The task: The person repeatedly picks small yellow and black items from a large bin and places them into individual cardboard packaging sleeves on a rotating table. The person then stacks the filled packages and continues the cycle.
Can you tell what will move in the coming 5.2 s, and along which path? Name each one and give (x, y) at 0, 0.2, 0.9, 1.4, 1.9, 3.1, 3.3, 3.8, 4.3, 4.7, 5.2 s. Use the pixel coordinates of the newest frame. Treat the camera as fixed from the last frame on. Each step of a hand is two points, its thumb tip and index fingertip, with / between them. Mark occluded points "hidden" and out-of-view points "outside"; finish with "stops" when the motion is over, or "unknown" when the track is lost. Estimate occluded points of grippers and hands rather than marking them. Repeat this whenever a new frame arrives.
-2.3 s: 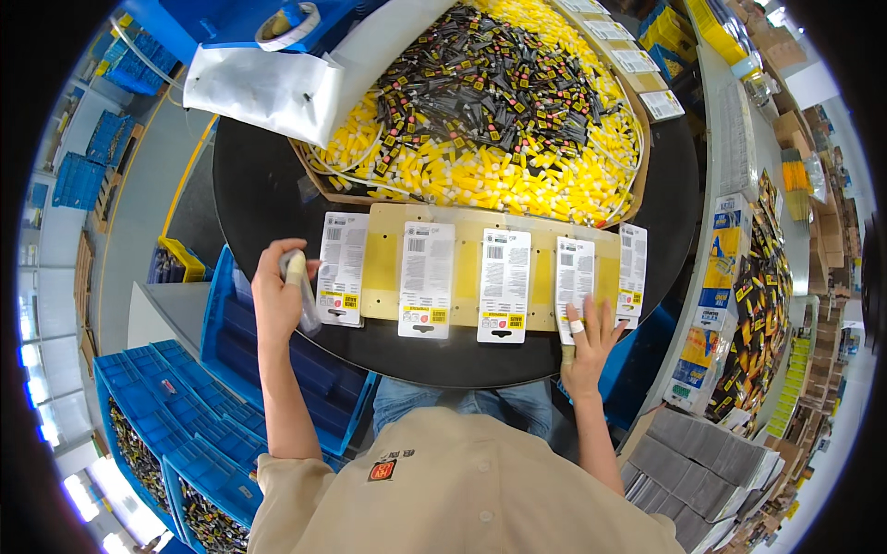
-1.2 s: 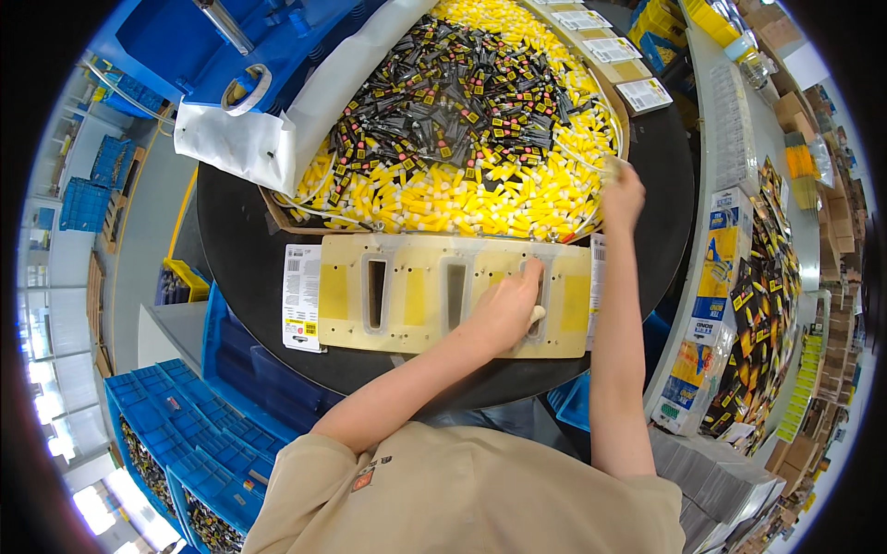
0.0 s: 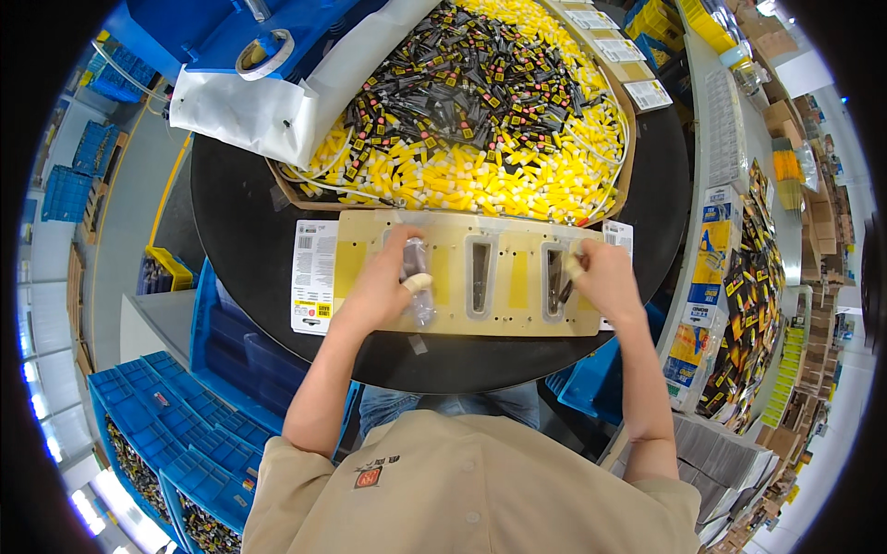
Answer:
clear plastic blister: (419, 281) (400, 274) (397, 271) (397, 271) (397, 271) (397, 271) (397, 271) (397, 271) (397, 271) hidden hidden
black glue tube: (568, 285) (555, 285) (556, 283) (554, 281) (553, 278) stops
black glue tube: hidden hidden (526, 176) (480, 270) stops
black glue tube: hidden hidden (430, 111) (400, 270) (397, 259) (397, 259) (397, 259) (397, 259) (397, 259) hidden hidden
yellow nozzle cap: hidden hidden hidden hidden hidden hidden hidden (536, 189) (551, 207) (548, 301) (548, 301)
white printed backing card: (315, 276) (315, 276) (315, 276) (315, 276) (315, 276) (315, 276) (315, 276) (323, 268) (306, 262) (395, 270) (398, 284)
white printed backing card: (618, 249) (618, 249) (618, 249) (618, 249) (618, 249) (618, 249) (618, 249) (618, 249) (618, 249) (618, 249) (633, 270)
left hand: (429, 279)/(420, 236) (415, 270)/(397, 230) (414, 143)/(432, 132) (402, 265)/(388, 251) (487, 264)/(470, 238) (448, 177)/(445, 171) (397, 275)/(388, 269) (347, 254)/(326, 230) (295, 264)/(287, 260) (380, 276)/(376, 223) (393, 307)/(397, 247)
right hand: (567, 258)/(577, 262) (548, 239)/(560, 246) (531, 187)/(527, 169) (498, 260)/(485, 248) (553, 280)/(562, 271) (483, 302)/(479, 294) (491, 259)/(493, 249) (529, 198)/(531, 191) (549, 222)/(549, 211) (593, 289)/(597, 269) (639, 270)/(651, 259)

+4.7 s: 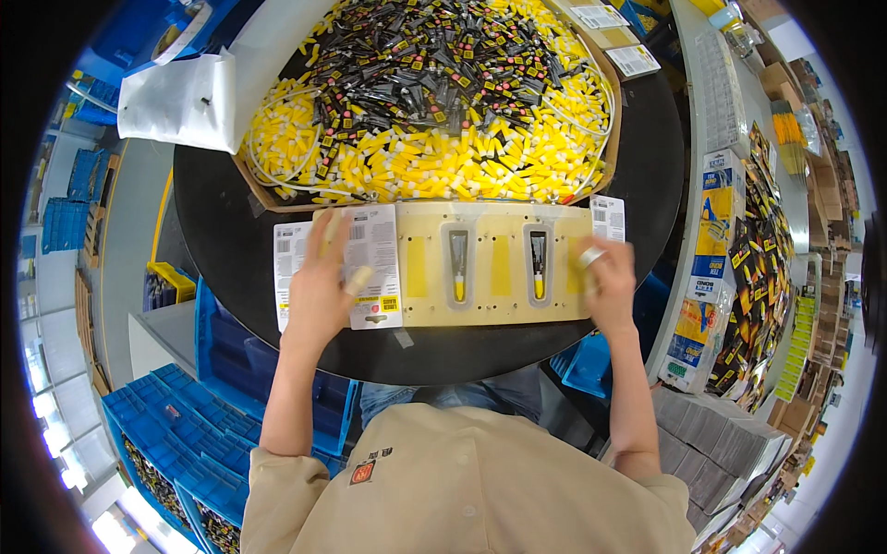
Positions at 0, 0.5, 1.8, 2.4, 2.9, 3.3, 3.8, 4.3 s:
tan three-slot jig plate: (456, 265) (456, 265) (370, 260) (216, 174) hidden hidden hidden hidden
tan three-slot jig plate: (589, 14) (589, 14) (605, 36) (594, 192) (459, 256) (449, 256) stops
tan three-slot jig plate: hidden hidden hidden outside outside (584, 2) stops
white-backed glue package: hidden hidden outside outside outside (485, 279) (479, 222) hidden
clear plastic blister: hidden hidden hidden (417, 371) (296, 320) (242, 300) (346, 289) (536, 241)
white printed backing card: (371, 266) (378, 281) (282, 250) (282, 250) hidden hidden hidden hidden
white printed backing card: hidden (610, 254) (346, 241) hidden hidden hidden hidden hidden
white printed backing card: (607, 229) (629, 245) (427, 302) hidden hidden hidden hidden hidden
left hand: (361, 273)/(350, 219) (379, 302)/(378, 241) (399, 267)/(396, 220) (430, 335)/(443, 323) (296, 289)/(301, 281) (243, 263)/(245, 246) (370, 245)/(363, 198) (539, 264)/(533, 226)
right hand: (588, 268)/(590, 247) (637, 245)/(649, 232) (620, 302)/(612, 302) (639, 260)/(652, 257) (567, 332)/(581, 329) (499, 328)/(489, 300) (497, 253)/(495, 239) (576, 102)/(576, 86)

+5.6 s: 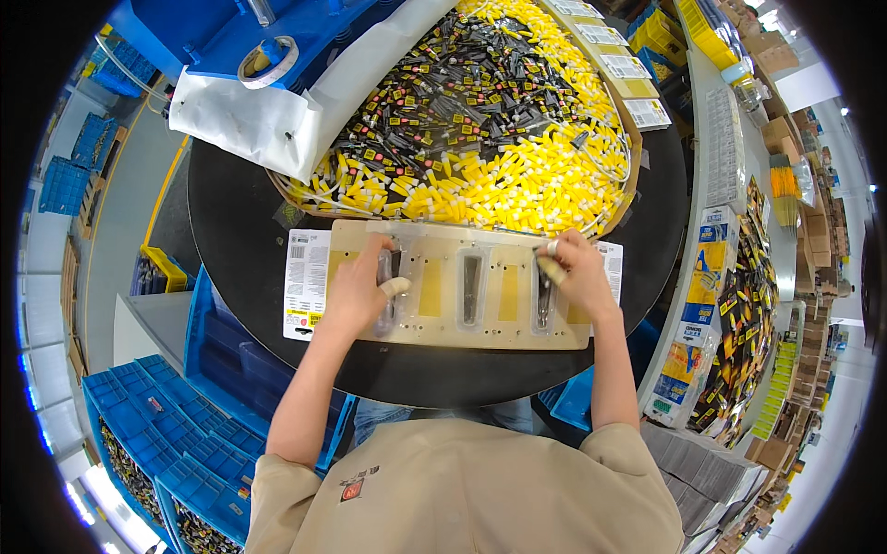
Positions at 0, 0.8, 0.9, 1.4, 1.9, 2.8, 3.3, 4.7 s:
tan three-slot jig plate: (467, 287) (467, 287) (467, 287) (467, 287) (467, 287) (467, 287) (467, 287) (406, 279)
tan three-slot jig plate: (614, 54) (614, 54) (614, 54) (614, 54) (614, 54) (614, 54) (614, 54) (631, 84)
black glue tube: hidden (528, 191) (488, 244) (469, 278) (469, 278) (469, 278) (469, 278) hidden
black glue tube: hidden hidden (406, 143) (389, 278) (388, 270) (388, 270) (388, 270) hidden
yellow nozzle cap: hidden hidden hidden hidden (476, 227) (465, 310) (465, 310) hidden
white printed backing card: (306, 283) (306, 283) (306, 283) (306, 283) (306, 283) (309, 278) (326, 278) (338, 274)
white printed backing card: hidden hidden hidden hidden hidden hidden (608, 291) (409, 294)
white printed backing card: (610, 273) (610, 273) (610, 273) (610, 273) (610, 273) (607, 285) (619, 284) (484, 319)
left hand: (402, 289)/(387, 251) (396, 169)/(409, 164) (394, 166)/(404, 160) (369, 291)/(399, 273) (407, 175)/(412, 174) (337, 279)/(311, 259) (304, 274)/(299, 266) (419, 295)/(435, 249)
right hand: (542, 261)/(544, 252) (522, 193)/(522, 170) (482, 242)/(489, 222) (493, 163)/(494, 160) (481, 228)/(476, 219) (587, 301)/(600, 285) (622, 285)/(631, 273) (630, 320)/(620, 323)

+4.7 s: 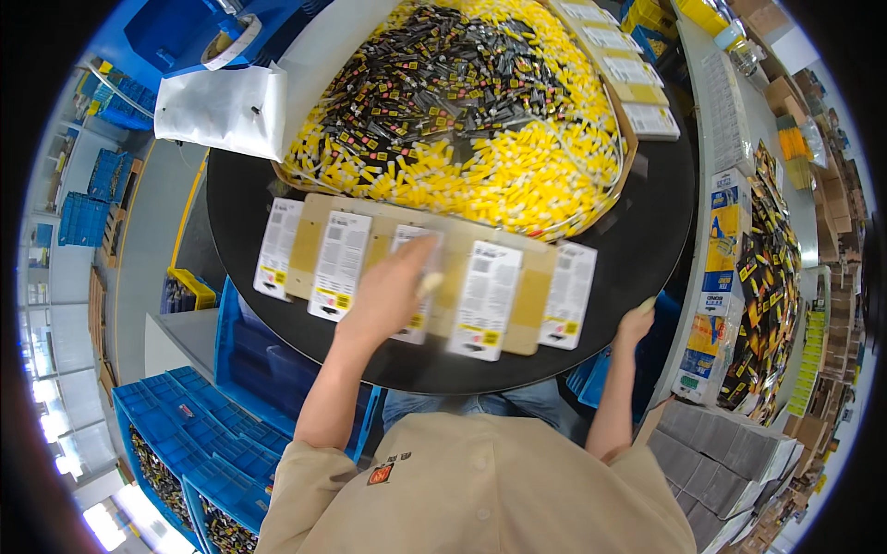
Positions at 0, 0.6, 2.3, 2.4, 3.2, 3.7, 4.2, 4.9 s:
round black turntable: (452, 173) (443, 157) (442, 176) stops
tan three-slot jig plate: hidden outside (591, 29) stops
tan three-slot jig plate: (419, 274) (252, 198) hidden hidden hidden hidden hidden hidden
tan three-slot jig plate: (615, 55) (620, 195) (475, 276) stops
bunch of glue packages: hidden (636, 188) (752, 228) (762, 243) hidden hidden hidden hidden
clear plastic blister: hidden (439, 366) (547, 287) (549, 286) (553, 279) stops
clear plastic blister: hidden hidden hidden hidden hidden (449, 281) (400, 276) (400, 276)
black glue tube: hidden hidden hidden hidden (590, 197) (552, 273) stops
black glue tube: hidden hidden hidden hidden hidden hidden (482, 123) (478, 265)
white printed backing card: (413, 283) (231, 167) hidden hidden hidden hidden hidden hidden
left hand: (420, 281)/(430, 235) (450, 334)/(462, 322) (544, 292)/(547, 240) (550, 294)/(557, 243) (503, 280)/(489, 242) (464, 287)/(450, 243) (401, 274)/(381, 236) (392, 164)/(403, 155)
right hand: (648, 297)/(639, 302) (627, 293)/(643, 283) (729, 249)/(726, 243) (742, 254)/(740, 247) (586, 210)/(584, 184) (549, 240)/(546, 217) (482, 130)/(484, 113) (504, 166)/(488, 155)

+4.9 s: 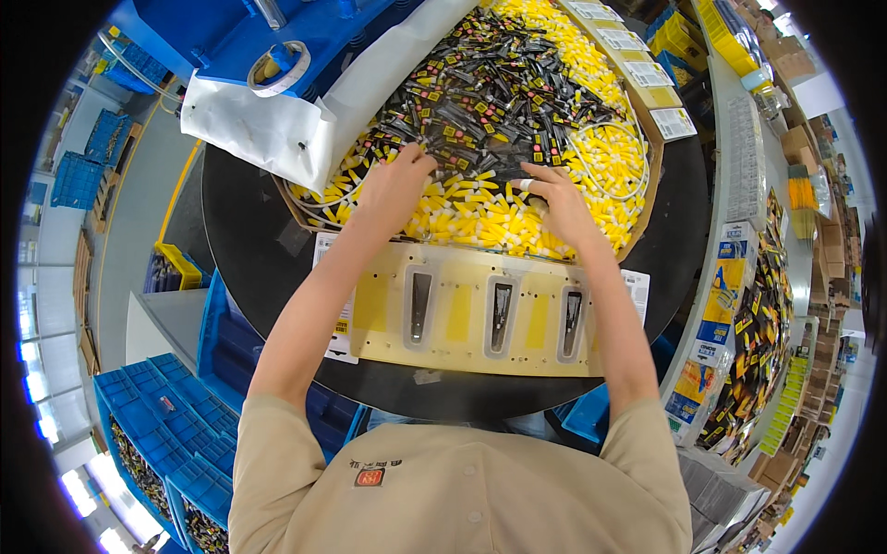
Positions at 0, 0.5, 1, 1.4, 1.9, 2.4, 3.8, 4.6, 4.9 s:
round black turntable: (457, 197) (457, 197) (457, 197) (457, 197) (457, 197) (457, 197) (467, 180) (459, 185) (463, 194)
tan three-slot jig plate: (636, 61) (636, 61) (636, 61) (636, 61) (636, 61) (636, 61) (669, 217) (488, 308) (494, 312)
tan three-slot jig plate: (493, 312) (493, 312) (493, 312) (493, 312) (493, 312) (493, 312) (275, 224) hidden hidden
clear plastic blister: hidden hidden hidden hidden hidden hidden (412, 355) (326, 347) (296, 338)
black glue tube: (427, 157) (420, 298) (419, 293) (419, 293) (419, 293) hidden hidden hidden hidden
yellow nozzle cap: hidden (533, 188) (498, 331) (495, 335) (495, 335) hidden hidden hidden hidden
yellow nozzle cap: hidden hidden (385, 160) (402, 322) (413, 322) hidden hidden hidden hidden
white printed backing card: hidden hidden hidden hidden hidden hidden (700, 190) (700, 190) (524, 342)
white printed backing card: (333, 284) (333, 284) (333, 284) (333, 284) (332, 289) (416, 313) (264, 216) hidden hidden
white printed backing card: hidden hidden hidden hidden (628, 317) (490, 327) hidden hidden hidden
white printed backing card: (636, 295) (636, 295) (636, 295) (636, 295) (642, 324) (543, 349) (285, 274) hidden hidden
left hand: (417, 178)/(430, 170) (392, 314)/(419, 305) (380, 197)/(386, 192) (413, 332)/(402, 319) (322, 294)/(303, 267) (393, 314)/(383, 274) (421, 324)/(422, 285) (322, 316)/(330, 306) (296, 306)/(303, 287)
right hand: (533, 196)/(519, 183) (529, 192)/(530, 184) (499, 339)/(510, 322) (566, 330)/(587, 322) (640, 312)/(653, 299) (551, 317)/(573, 289) (606, 380)/(590, 376) (567, 382)/(599, 376) (518, 384)/(512, 360)

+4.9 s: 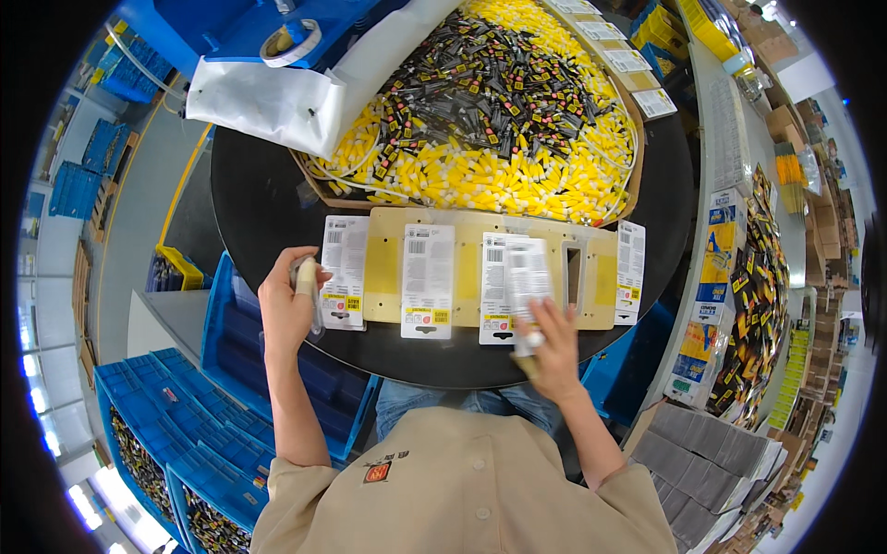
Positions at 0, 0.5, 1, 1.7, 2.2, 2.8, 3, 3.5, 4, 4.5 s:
clear plastic blister: (308, 295) (497, 316) (572, 276) stops
clear plastic blister: hidden hidden hidden hidden (474, 272) (427, 268) stops
black glue tube: hidden hidden hidden (572, 273) (573, 282) (578, 263) (510, 265) stops
black glue tube: hidden hidden hidden hidden hidden hidden hidden (455, 146) (427, 263) (427, 262)
black glue tube: hidden hidden hidden hidden hidden hidden hidden hidden (559, 140) (569, 271)
white printed backing card: (529, 291) (536, 236) hidden hidden hidden hidden hidden hidden hidden hidden
left hand: (306, 271)/(314, 252) (504, 265)/(513, 253) (571, 289)/(575, 251) (514, 278)/(507, 238) (481, 269)/(469, 226) (407, 246)/(396, 210) (441, 151)/(457, 136) (438, 175)/(463, 161) (402, 295)/(426, 281) (438, 225)/(437, 215)
right hand: (525, 348)/(519, 322) (551, 270)/(554, 261) (602, 164)/(605, 152) (571, 259)/(570, 240) (576, 242)/(585, 209) (588, 251)/(588, 234) (523, 251)/(515, 234) (574, 244)/(590, 211) (551, 148)/(558, 128) (578, 239)/(578, 227)

